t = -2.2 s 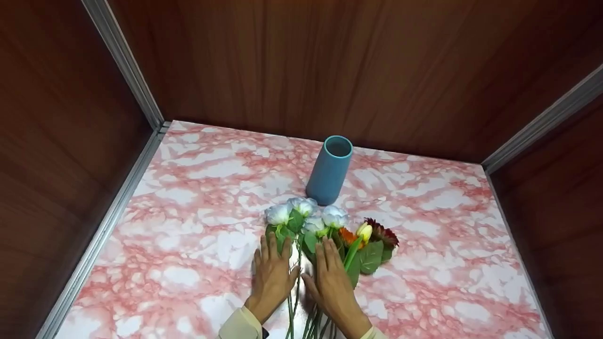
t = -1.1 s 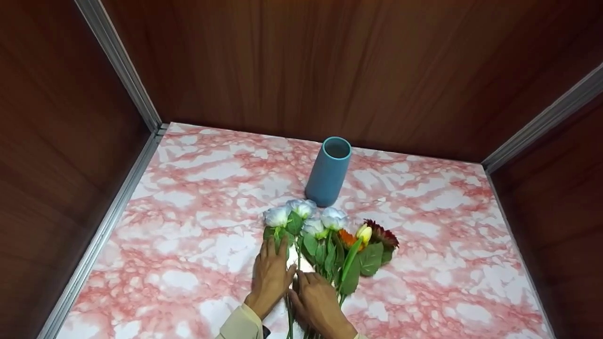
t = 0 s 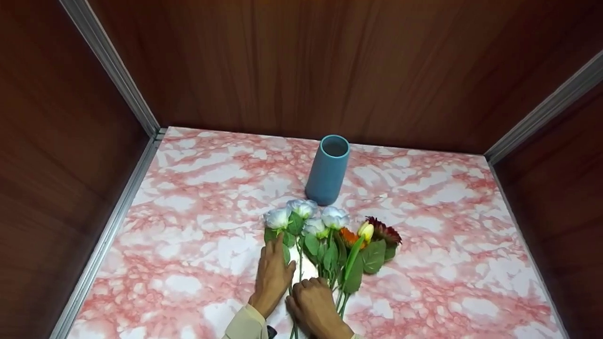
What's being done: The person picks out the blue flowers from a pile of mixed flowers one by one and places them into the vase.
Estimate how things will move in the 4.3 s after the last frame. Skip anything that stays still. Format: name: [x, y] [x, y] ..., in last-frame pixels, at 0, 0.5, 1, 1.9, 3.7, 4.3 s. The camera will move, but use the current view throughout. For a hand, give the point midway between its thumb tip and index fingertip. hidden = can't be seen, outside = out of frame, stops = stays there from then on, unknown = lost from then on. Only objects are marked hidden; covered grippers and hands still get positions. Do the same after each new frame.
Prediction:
pale blue rose with leafy stem: [277, 220] [277, 220] [277, 220] [276, 216] hidden [332, 168]
left hand: [293, 243] [293, 243] [289, 242] [287, 240] [308, 226] [306, 223]

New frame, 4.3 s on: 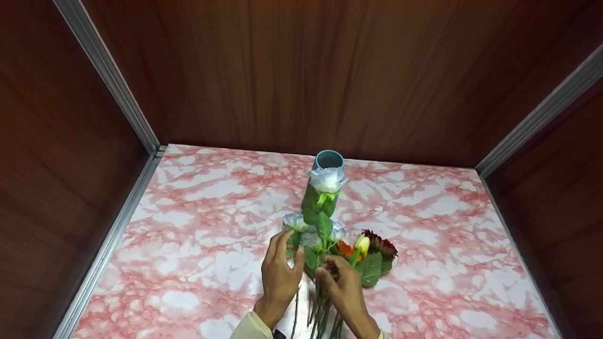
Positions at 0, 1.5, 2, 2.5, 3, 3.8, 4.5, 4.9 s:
pale blue rose with leafy stem: [327, 182] [377, 119] [395, 80] [395, 53] [400, 31] [414, 28] [393, 49] [384, 64]
left hand: [303, 235] [310, 207] [314, 202] [320, 191] [323, 185] stops
right hand: [324, 261] [355, 205] [366, 174] [367, 152] [368, 137] [369, 129] [360, 135] [352, 143]

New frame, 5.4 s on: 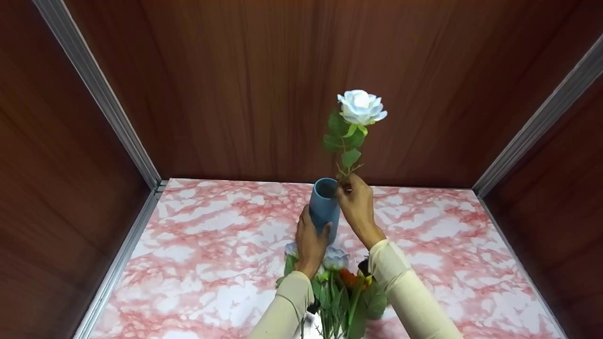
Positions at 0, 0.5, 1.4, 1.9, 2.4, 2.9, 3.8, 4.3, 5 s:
pale blue rose with leafy stem: [361, 110] [343, 124] [313, 147] [310, 150] [298, 159] stops
left hand: [323, 209] [323, 209] [323, 210] [323, 210] [323, 211] [322, 212] [318, 218] [319, 223] [317, 230]

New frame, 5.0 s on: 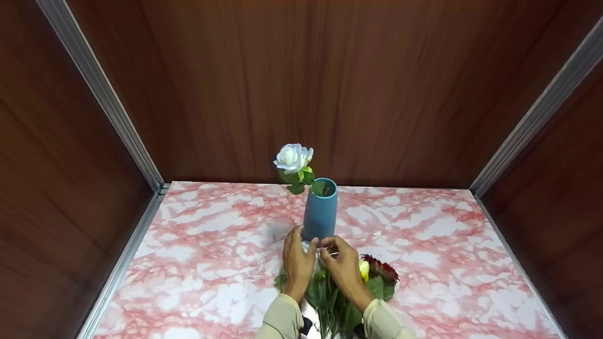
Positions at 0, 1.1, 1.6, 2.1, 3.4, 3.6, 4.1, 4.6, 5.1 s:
left hand: [314, 229] [312, 237] [311, 241] [308, 246] [306, 260] [305, 263] [304, 267] [302, 268] [299, 269]
right hand: [327, 244] [320, 274] [313, 289] [309, 304] [306, 326] stops

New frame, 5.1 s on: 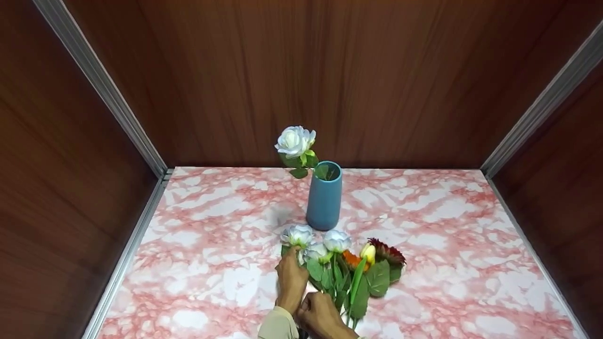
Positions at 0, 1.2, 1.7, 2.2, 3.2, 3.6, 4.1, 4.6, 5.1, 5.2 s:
pale blue rose with leafy stem: [297, 236] [296, 231] [298, 226] [302, 223] [312, 215] [318, 209] [330, 185] [346, 156] [355, 131] [353, 129]
left hand: [304, 254] [301, 247] [303, 244] [307, 241] [316, 233] [313, 229] [310, 230] [310, 224] [315, 217] [317, 216]
right hand: [308, 310] [306, 302] [307, 300] [309, 298] [317, 293] [322, 287] [333, 267] [338, 240] [343, 215] [344, 213]

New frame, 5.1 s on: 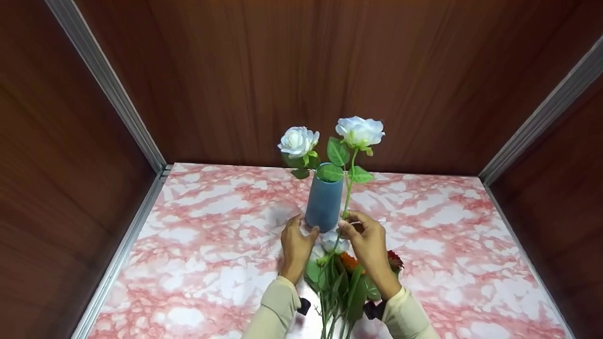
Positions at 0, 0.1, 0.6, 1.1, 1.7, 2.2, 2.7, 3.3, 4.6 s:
pale blue rose with leafy stem: [360, 134] [358, 132] [360, 124] [378, 103] [396, 88] [406, 72] [410, 46] [414, 43] [378, 107]
left hand: [315, 218] [317, 217] [318, 210] [321, 205] [325, 200] stops
right hand: [344, 217] [344, 215] [349, 205] [360, 188] [369, 175] [376, 160] [374, 142] [370, 133] [344, 160]

